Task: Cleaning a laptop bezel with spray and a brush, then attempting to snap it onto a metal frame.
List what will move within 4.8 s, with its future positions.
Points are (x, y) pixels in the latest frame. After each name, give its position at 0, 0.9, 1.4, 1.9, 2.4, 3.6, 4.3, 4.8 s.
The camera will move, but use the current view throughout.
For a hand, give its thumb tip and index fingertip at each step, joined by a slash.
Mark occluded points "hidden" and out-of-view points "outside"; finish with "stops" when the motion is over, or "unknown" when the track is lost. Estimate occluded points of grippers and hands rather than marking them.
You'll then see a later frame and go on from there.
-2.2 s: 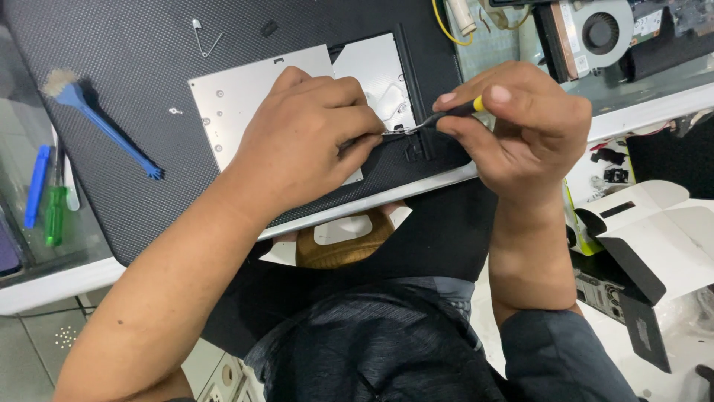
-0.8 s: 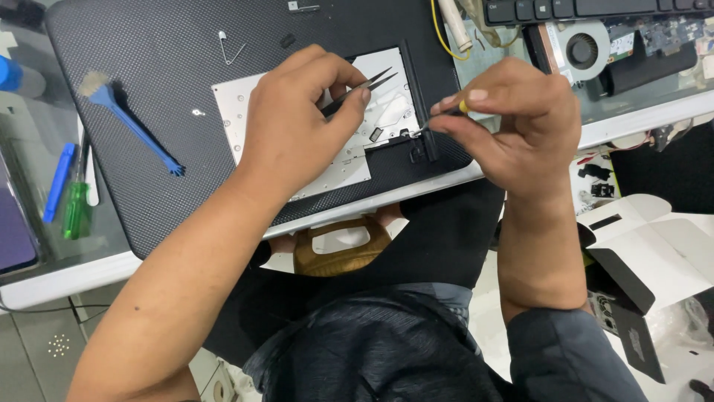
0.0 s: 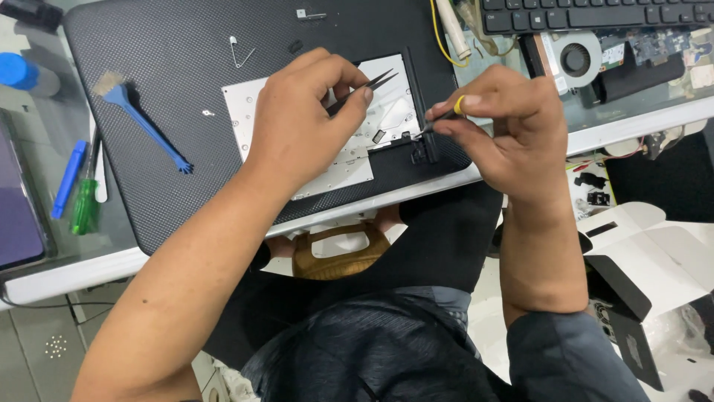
metal tweezers: (360, 93) (322, 5) (296, 6) (343, 9) (383, 20) (370, 17) (352, 27) (156, 40)
black screwdriver with yellow cap: (441, 118) outside outside outside (481, 124) (462, 164) (470, 141) (360, 20)
left hand: (363, 94)/(363, 95) (325, 39)/(330, 37) (336, 45)/(347, 53) (354, 63)/(351, 66) (360, 73)/(351, 69) (358, 66)/(351, 62) (359, 67)/(350, 57) (153, 68)/(167, 60)

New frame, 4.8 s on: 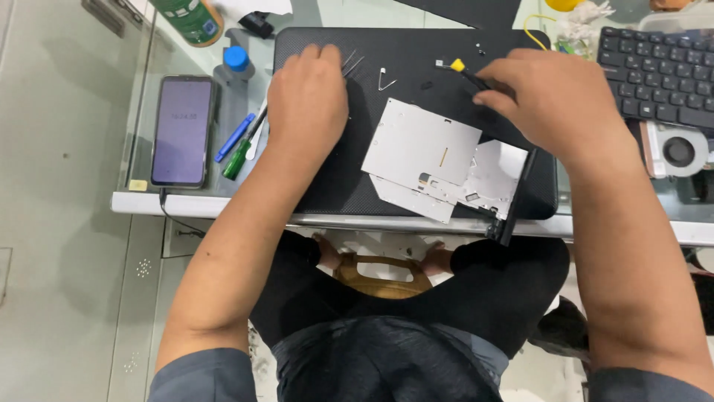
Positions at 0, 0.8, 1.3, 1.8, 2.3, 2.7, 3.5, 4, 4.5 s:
silver laptop optical drive: (441, 163) (439, 178) (437, 179) (456, 191) (451, 106) (457, 124) (449, 131) (454, 136) (418, 142)
metal tweezers: (346, 67) (365, 70) stops
left hand: (316, 83)/(327, 80) (397, 162)/(392, 149) (393, 165)/(391, 151) (370, 185)/(398, 162) (389, 105)/(381, 60) (401, 117)/(399, 82) (394, 125)/(392, 91) (397, 145)/(386, 100) (329, 150)/(318, 111)
right hand: (483, 94)/(485, 80) (487, 239)/(508, 190) (482, 231)/(496, 189) (529, 208)/(513, 190) (525, 159)/(519, 166) (500, 172)/(493, 158) (513, 182)/(515, 131) (555, 190)/(534, 130) (555, 197)/(581, 147)

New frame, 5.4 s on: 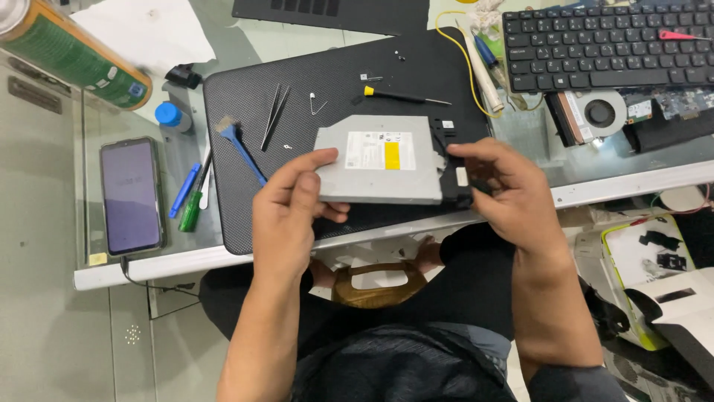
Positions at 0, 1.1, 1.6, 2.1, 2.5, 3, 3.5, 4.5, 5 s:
silver laptop optical drive: (385, 160) (369, 122) (376, 132) (366, 135) (367, 139) (365, 139) (355, 135) stops
left hand: (309, 171)/(328, 153) (272, 114)/(283, 96) (296, 119)/(303, 107) (295, 120)/(302, 109) (305, 125)/(313, 115) (295, 121)/(302, 109) (282, 122)/(272, 89) (420, 153)/(428, 159) (414, 153)/(420, 166)
right hand: (447, 185)/(451, 143) (489, 95)/(492, 110) (476, 106)/(475, 118) (446, 119)/(452, 128) (430, 130)/(439, 141) (434, 131)/(443, 140) (444, 121)/(451, 92) (442, 126)/(449, 102) (440, 126)/(447, 103)

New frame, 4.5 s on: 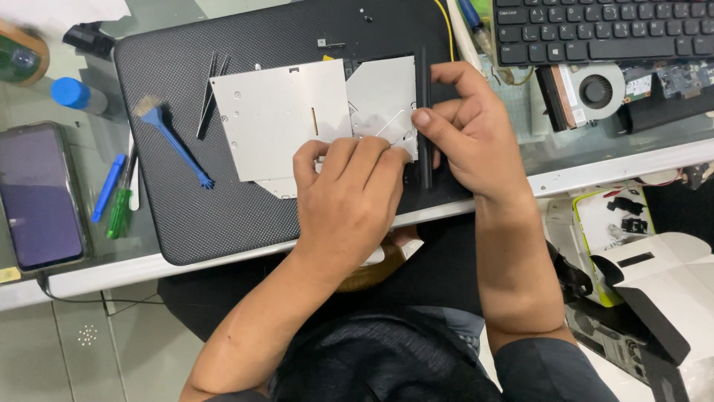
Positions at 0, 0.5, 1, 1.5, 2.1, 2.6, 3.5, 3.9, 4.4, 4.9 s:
silver laptop optical drive: (318, 123) (315, 123) (315, 124) (312, 124) (305, 133) (338, 132) (309, 129) (285, 118) (286, 120) (305, 119)
left hand: (389, 150)/(398, 157) (382, 148)/(389, 165) (382, 165)/(383, 156) (383, 165)/(396, 169) (242, 151)/(207, 94) (295, 150)/(244, 90) (228, 148)/(194, 99) (199, 134)/(160, 89) (210, 151)/(156, 106) (248, 148)/(198, 101)
right hand: (417, 113)/(425, 81) (413, 112)/(423, 83) (417, 111)/(426, 83) (422, 107)/(427, 83) (425, 122)/(429, 71) (417, 131)/(426, 76) (428, 123)/(437, 105) (397, 156)/(423, 42) (404, 141)/(426, 40) (394, 154)/(416, 47)

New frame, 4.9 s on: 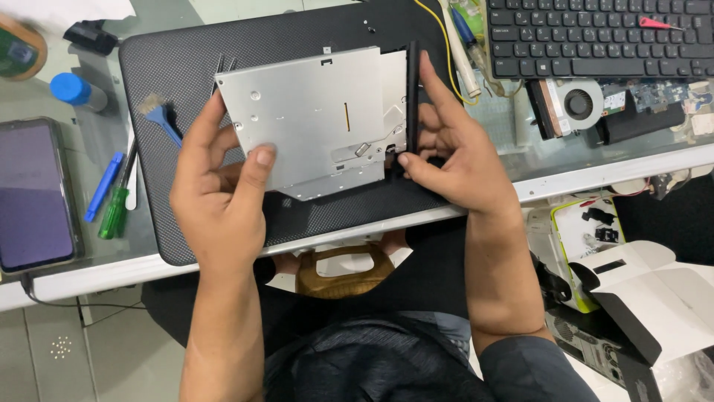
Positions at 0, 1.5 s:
left hand: (266, 146)/(218, 99) (262, 163)/(229, 114)
right hand: (400, 158)/(424, 58) (414, 159)/(432, 74)

